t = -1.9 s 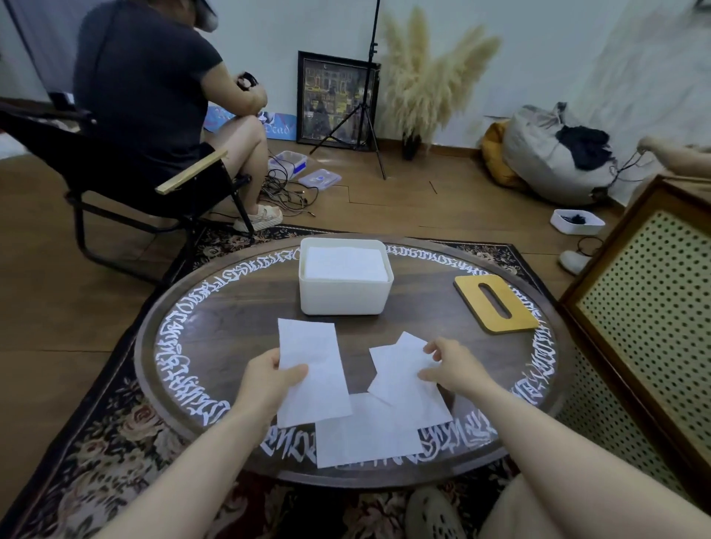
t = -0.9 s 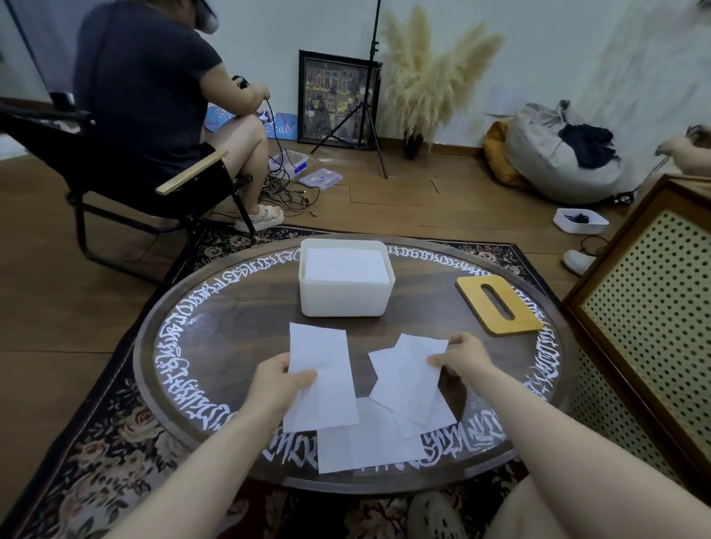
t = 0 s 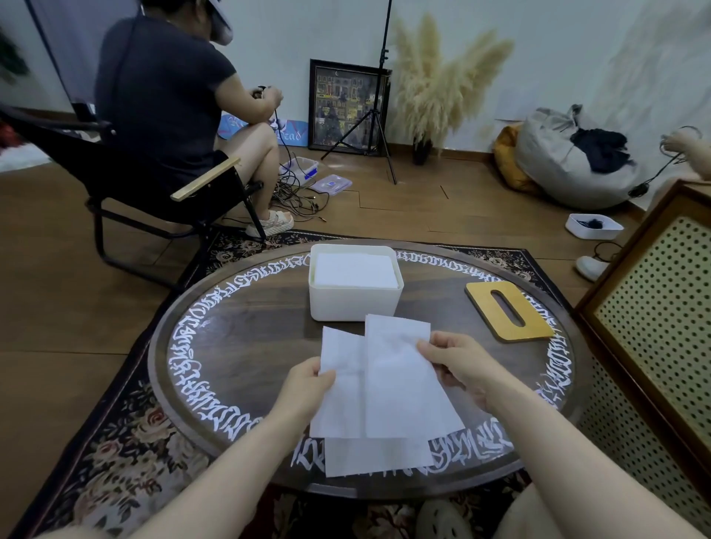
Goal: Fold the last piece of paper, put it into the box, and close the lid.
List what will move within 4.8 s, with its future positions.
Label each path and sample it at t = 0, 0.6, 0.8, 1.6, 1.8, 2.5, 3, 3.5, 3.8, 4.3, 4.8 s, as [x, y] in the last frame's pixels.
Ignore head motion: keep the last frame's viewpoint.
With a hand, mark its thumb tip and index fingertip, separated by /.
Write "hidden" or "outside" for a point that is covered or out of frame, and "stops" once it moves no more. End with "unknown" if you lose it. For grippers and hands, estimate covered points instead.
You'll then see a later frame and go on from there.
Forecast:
white paper sheet: [342, 383] [355, 383] [362, 379] [352, 411] [359, 409] hidden hidden hidden hidden hidden hidden
white paper sheet: [398, 376] [368, 375] [370, 372] [355, 413] [359, 411] [355, 395] [353, 391] [353, 362] [351, 303] [361, 256] [357, 265]
left hand: [331, 375]/[346, 374] [351, 367]/[361, 357] [353, 362]/[365, 354] [353, 399]/[370, 391] [339, 390]/[353, 382] [329, 401]/[338, 378] [322, 406]/[322, 388] [313, 365]/[314, 369] [308, 304]/[304, 306] [318, 254]/[320, 252] [314, 260]/[314, 255]
right hand: [415, 343]/[411, 354] [386, 354]/[390, 361] [388, 357]/[396, 363] [370, 388]/[376, 350] [373, 391]/[372, 376] [377, 393]/[383, 387] [377, 396]/[379, 387] [383, 370]/[389, 375] [388, 310]/[393, 312] [404, 261]/[399, 256] [399, 266]/[396, 261]

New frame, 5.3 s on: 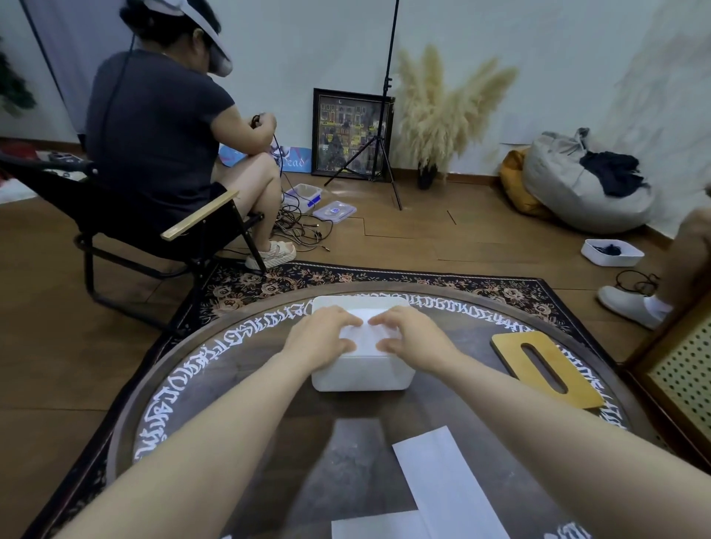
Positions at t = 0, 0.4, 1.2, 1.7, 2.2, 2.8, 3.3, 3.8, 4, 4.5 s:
white paper sheet: [448, 487] [448, 487] [448, 487] [448, 487] [451, 489] [401, 491] [337, 494] [272, 499] [273, 500] [304, 499]
white paper sheet: [380, 528] [380, 528] [380, 528] [380, 528] [380, 528] [380, 528] [380, 528] [393, 531] [395, 533] [392, 452]
left hand: [354, 340]/[361, 316] [354, 345]/[363, 326] [343, 358]/[354, 340] [341, 491]/[348, 463] outside/[343, 512] [377, 500]/[380, 516] [317, 497]/[323, 483] [247, 504]/[255, 493] [248, 505]/[254, 493] [285, 501]/[295, 497]
right hand: [377, 341]/[369, 320] [379, 348]/[368, 328] [412, 356]/[395, 336] [440, 484]/[441, 451] [453, 506]/[471, 483] [413, 494]/[401, 481] [391, 511]/[391, 489] outside/[390, 502] [392, 534]/[406, 530] [411, 468]/[412, 480]

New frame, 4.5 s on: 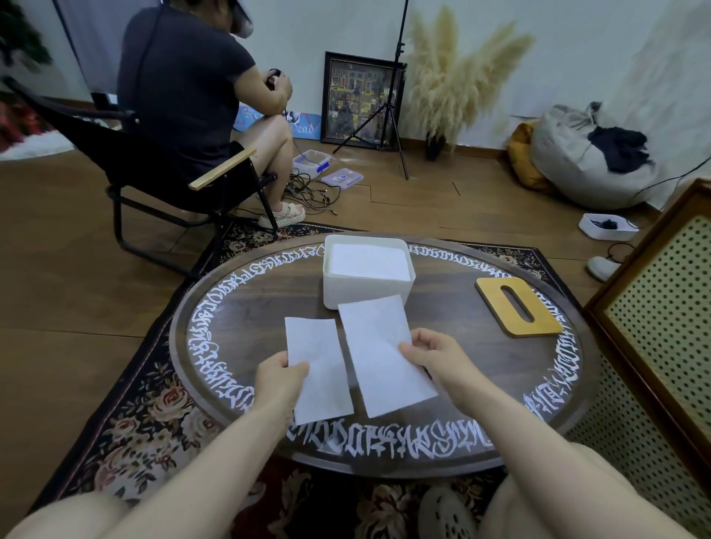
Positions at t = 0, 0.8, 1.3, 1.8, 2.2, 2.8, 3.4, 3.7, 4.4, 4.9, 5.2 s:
white paper sheet: [319, 368] [362, 365] [364, 397] [381, 367] hidden hidden hidden hidden hidden hidden hidden
white paper sheet: [386, 355] [373, 362] [370, 399] [382, 369] [369, 385] [371, 384] [368, 316] [369, 259] [374, 259] [372, 265] [387, 258]
left hand: [305, 367]/[313, 361] [362, 336]/[363, 349] [367, 384]/[374, 372] [351, 366]/[349, 349] [353, 385]/[353, 363] [339, 393]/[344, 373] [328, 313]/[332, 314] [327, 254]/[328, 252] [354, 250]/[353, 226] [363, 268]/[368, 255] [378, 259]/[383, 248]
right hand: [398, 345]/[398, 352] [388, 354]/[388, 357] [386, 361]/[396, 327] [401, 360]/[400, 348] [393, 390]/[397, 378] [394, 391]/[395, 378] [399, 323]/[404, 326] [404, 266]/[407, 263] [396, 258]/[395, 239] [377, 271]/[373, 258] [409, 271]/[409, 256]

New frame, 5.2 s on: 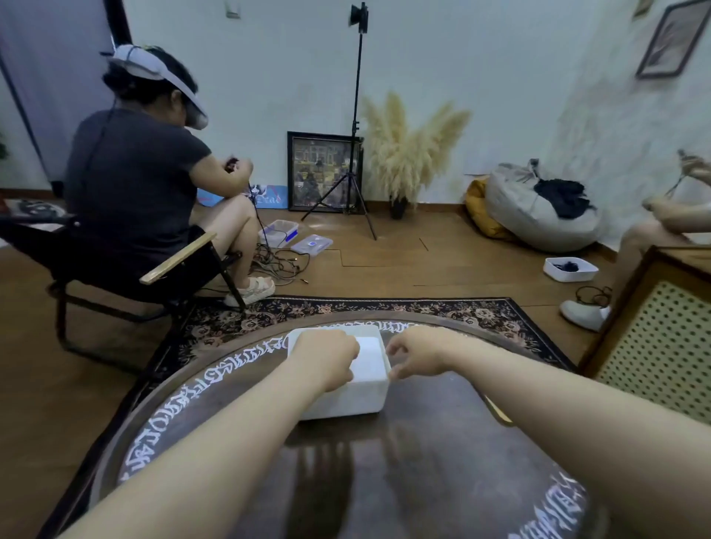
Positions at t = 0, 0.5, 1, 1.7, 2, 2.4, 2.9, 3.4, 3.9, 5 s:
left hand: [350, 362]/[356, 345] [555, 372]/[548, 346] outside outside outside outside outside outside outside outside
right hand: [387, 374]/[386, 351] [619, 379]/[603, 352] outside outside outside outside outside outside outside outside

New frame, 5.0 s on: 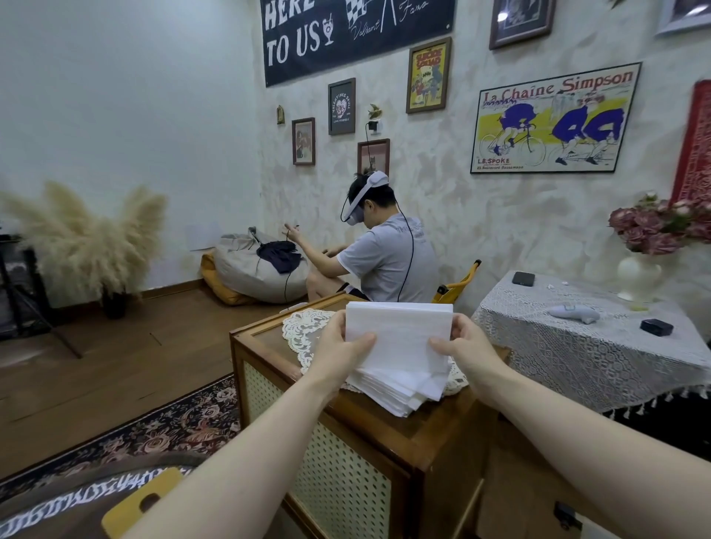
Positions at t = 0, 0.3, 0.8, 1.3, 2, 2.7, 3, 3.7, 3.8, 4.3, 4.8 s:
stack of white paper sheets: [398, 338] [397, 342] [363, 338] [169, 401] outside outside outside outside outside outside outside
left hand: [374, 334]/[366, 314] [372, 344]/[367, 321] [330, 337]/[320, 323] [128, 405]/[114, 392] outside outside outside outside outside outside outside
right hand: [430, 341]/[432, 320] [423, 348]/[425, 324] [398, 342]/[406, 326] [228, 393]/[244, 368] outside outside outside outside outside outside outside/[26, 538]

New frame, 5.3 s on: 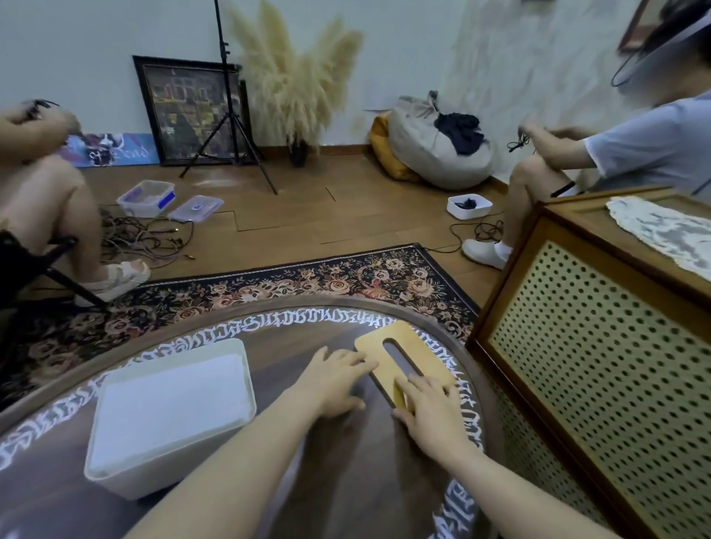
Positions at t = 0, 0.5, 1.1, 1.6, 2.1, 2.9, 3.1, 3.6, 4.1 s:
white plastic tissue box: [171, 421] [171, 421] [171, 421] [171, 421] [171, 421] [171, 421] [171, 421] [183, 464] outside
yellow slotted wooden lid: [404, 365] [388, 394] [377, 434] [323, 395] [193, 383] [187, 390] [189, 390] [199, 416] [211, 503]
left hand: [365, 400]/[378, 354] [366, 421]/[378, 383] [363, 495]/[360, 455] [291, 480]/[295, 419] [148, 465]/[152, 417] [154, 448]/[164, 401] [158, 446]/[165, 402] [161, 487]/[167, 441] outside
right hand: [392, 402]/[396, 370] [418, 442]/[393, 401] [404, 502]/[388, 458] [349, 475]/[319, 429] [219, 438]/[188, 419] [205, 432]/[184, 414] [209, 425]/[183, 407] [216, 467]/[194, 446] outside

